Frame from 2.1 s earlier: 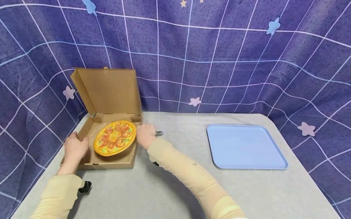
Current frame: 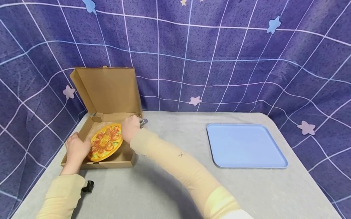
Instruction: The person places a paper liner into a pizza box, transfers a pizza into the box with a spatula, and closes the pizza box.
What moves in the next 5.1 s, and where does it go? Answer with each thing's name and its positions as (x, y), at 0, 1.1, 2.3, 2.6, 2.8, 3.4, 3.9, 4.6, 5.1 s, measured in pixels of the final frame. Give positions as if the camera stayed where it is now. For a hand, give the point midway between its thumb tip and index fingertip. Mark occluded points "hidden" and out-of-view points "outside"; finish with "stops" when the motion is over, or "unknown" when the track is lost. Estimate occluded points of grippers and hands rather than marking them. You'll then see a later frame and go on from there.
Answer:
metal spatula with wooden handle: (128, 131) (138, 124) (183, 106) (199, 109) (208, 110) (233, 122) (241, 134) (246, 140) (248, 143)
left hand: (77, 135) (77, 134) (93, 135) (103, 135) (104, 136) (104, 139) (108, 140) (123, 150) (129, 152)
right hand: (124, 128) (139, 121) (183, 105) (199, 105) (210, 109) (231, 124) (239, 136) (243, 144) (244, 146)

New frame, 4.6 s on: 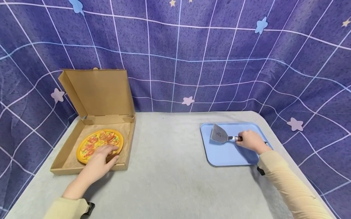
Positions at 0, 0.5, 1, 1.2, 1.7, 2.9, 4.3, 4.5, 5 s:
left hand: (115, 153) (121, 155) (121, 155) (120, 154) (110, 149) (77, 139) (65, 140) stops
right hand: (236, 142) (236, 144) (235, 143) (233, 141) (218, 133) (153, 128) (125, 139) stops

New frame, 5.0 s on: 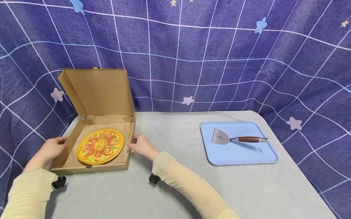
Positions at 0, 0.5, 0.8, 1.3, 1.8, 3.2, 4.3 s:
round toy pizza: (100, 147) (101, 147) (102, 148) (109, 149) (120, 151) (150, 150) (162, 152)
cardboard pizza box: (99, 120) (99, 121) (100, 121) (106, 124) (116, 125) (148, 124) (162, 125)
left hand: (64, 142) (64, 143) (66, 145) (72, 148) (83, 150) (115, 148) (128, 146)
right hand: (126, 139) (127, 140) (129, 140) (135, 141) (145, 141) (175, 143) (188, 146)

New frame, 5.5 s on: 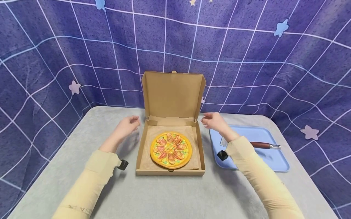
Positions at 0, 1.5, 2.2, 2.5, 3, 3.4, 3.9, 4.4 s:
cardboard pizza box: (172, 123) (172, 123) (173, 122) (172, 122) (173, 123) (172, 124) (172, 127) (172, 131)
left hand: (135, 119) (141, 93) (141, 92) (140, 92) (140, 94) (140, 98) (138, 107) (139, 113)
right hand: (199, 117) (199, 91) (200, 91) (200, 91) (201, 92) (202, 95) (203, 101) (203, 109)

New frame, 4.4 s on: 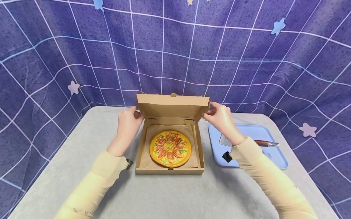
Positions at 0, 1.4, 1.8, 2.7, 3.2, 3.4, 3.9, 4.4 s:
cardboard pizza box: (171, 130) (171, 140) (171, 141) (171, 142) (171, 142) (171, 143) (171, 143) hidden
left hand: (138, 112) (133, 130) (133, 132) (138, 149) (139, 151) (138, 152) (138, 155) unknown
right hand: (202, 108) (204, 127) (203, 132) (200, 148) (198, 152) (198, 153) (199, 156) unknown

